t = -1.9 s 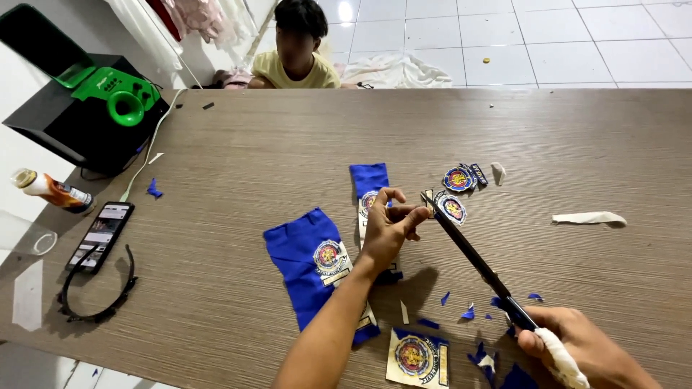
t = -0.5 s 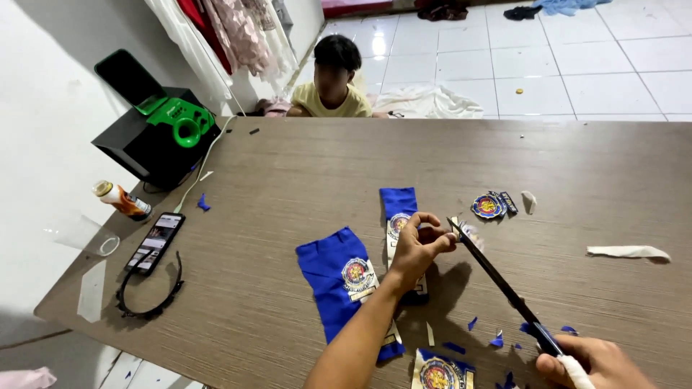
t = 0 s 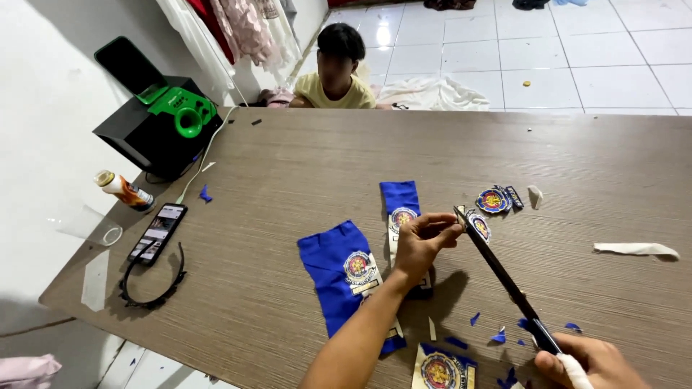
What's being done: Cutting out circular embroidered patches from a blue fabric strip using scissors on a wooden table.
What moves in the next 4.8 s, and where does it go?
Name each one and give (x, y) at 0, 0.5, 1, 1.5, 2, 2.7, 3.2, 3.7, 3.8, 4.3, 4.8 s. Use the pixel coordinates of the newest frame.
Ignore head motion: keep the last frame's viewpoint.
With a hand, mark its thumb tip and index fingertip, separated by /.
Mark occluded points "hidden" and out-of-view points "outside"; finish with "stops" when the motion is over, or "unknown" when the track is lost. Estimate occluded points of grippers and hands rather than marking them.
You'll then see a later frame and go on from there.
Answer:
round embroidered patch with cream tab: (476, 225) (476, 224) (475, 223) (466, 220) (488, 233) (477, 230) (479, 231) (486, 218) (483, 219) (479, 233) (479, 233)
left hand: (460, 231)/(457, 219) (461, 231)/(460, 220) (461, 231)/(459, 221) (463, 231)/(454, 223) (477, 245)/(452, 235) (475, 245)/(450, 234) (472, 243)/(453, 229) (462, 233)/(460, 216) (465, 236)/(452, 219) (480, 247)/(478, 240) (481, 247)/(481, 246)
right hand: (537, 356)/(536, 359) (530, 354)/(548, 375) (528, 354)/(557, 376) (531, 356)/(529, 368) (548, 357)/(548, 375) (538, 356)/(552, 376) (537, 356)/(522, 361) (544, 359)/(529, 364) (538, 359)/(523, 352) (543, 361)/(551, 378) (541, 361)/(530, 375)

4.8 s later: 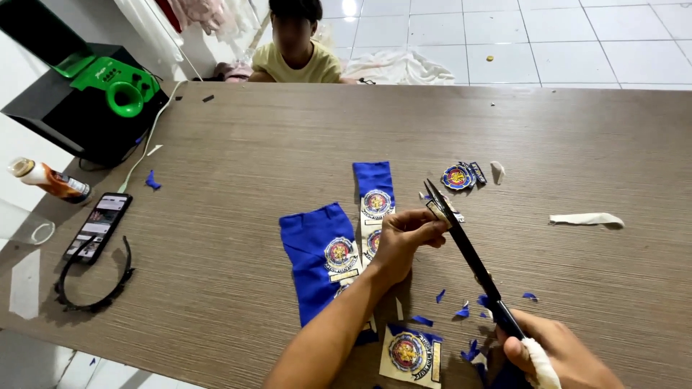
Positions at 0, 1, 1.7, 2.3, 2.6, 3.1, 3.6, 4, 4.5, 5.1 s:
large black scissors with white-wrapped handle: (488, 285) (486, 282) (488, 284) (513, 263) (516, 256) (550, 245) (568, 235) (580, 232) (570, 231) (568, 237)
round embroidered patch with cream tab: (443, 212) (443, 208) (431, 200) (431, 184) (430, 186) (451, 191) (481, 195) stops
left hand: (446, 226)/(445, 224) (442, 225)/(442, 219) (427, 209)/(428, 199) (407, 199)/(406, 192) (407, 200)/(407, 191) (435, 200)/(439, 180) (463, 206)/(467, 179) (482, 240)/(490, 209) (427, 213)/(439, 181) (369, 218)/(362, 211)
right hand: (502, 334)/(492, 347) (497, 330)/(486, 342) (503, 336)/(507, 352) (521, 298)/(518, 316) (533, 278)/(520, 308) (553, 272)/(531, 288) (559, 260)/(542, 278) (561, 261)/(546, 277) (552, 261)/(541, 276) (552, 257)/(541, 275)

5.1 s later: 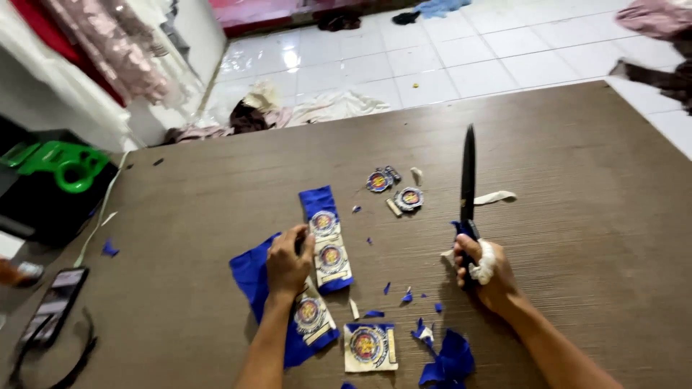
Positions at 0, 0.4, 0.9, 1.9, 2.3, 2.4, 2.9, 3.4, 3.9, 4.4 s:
large black scissors with white-wrapped handle: (467, 214) (463, 210) (460, 212) (455, 211) (454, 214) (455, 213) (450, 220) (451, 219) (429, 253) (392, 249)
narrow blue fabric strip with two patches: (327, 238) (328, 236) (311, 235) (293, 229) (292, 238) (296, 243) (310, 243) (351, 269) (350, 256) (380, 290)
left hand: (313, 235)/(307, 231) (333, 247)/(313, 243) (309, 232)/(305, 225) (281, 232)/(285, 223) (293, 239)/(296, 224) (295, 238)/(304, 225) (308, 239)/(327, 242) (330, 256)/(352, 252) (338, 266)/(361, 245) (340, 279)/(342, 241)
right hand: (460, 232)/(457, 249) (456, 237)/(454, 252) (455, 240)/(453, 255) (454, 243)/(451, 256) (449, 242)/(448, 255) (449, 241)/(448, 255) (447, 251)/(448, 264) (444, 255)/(446, 266) (404, 301)/(417, 296) (398, 310)/(402, 301)

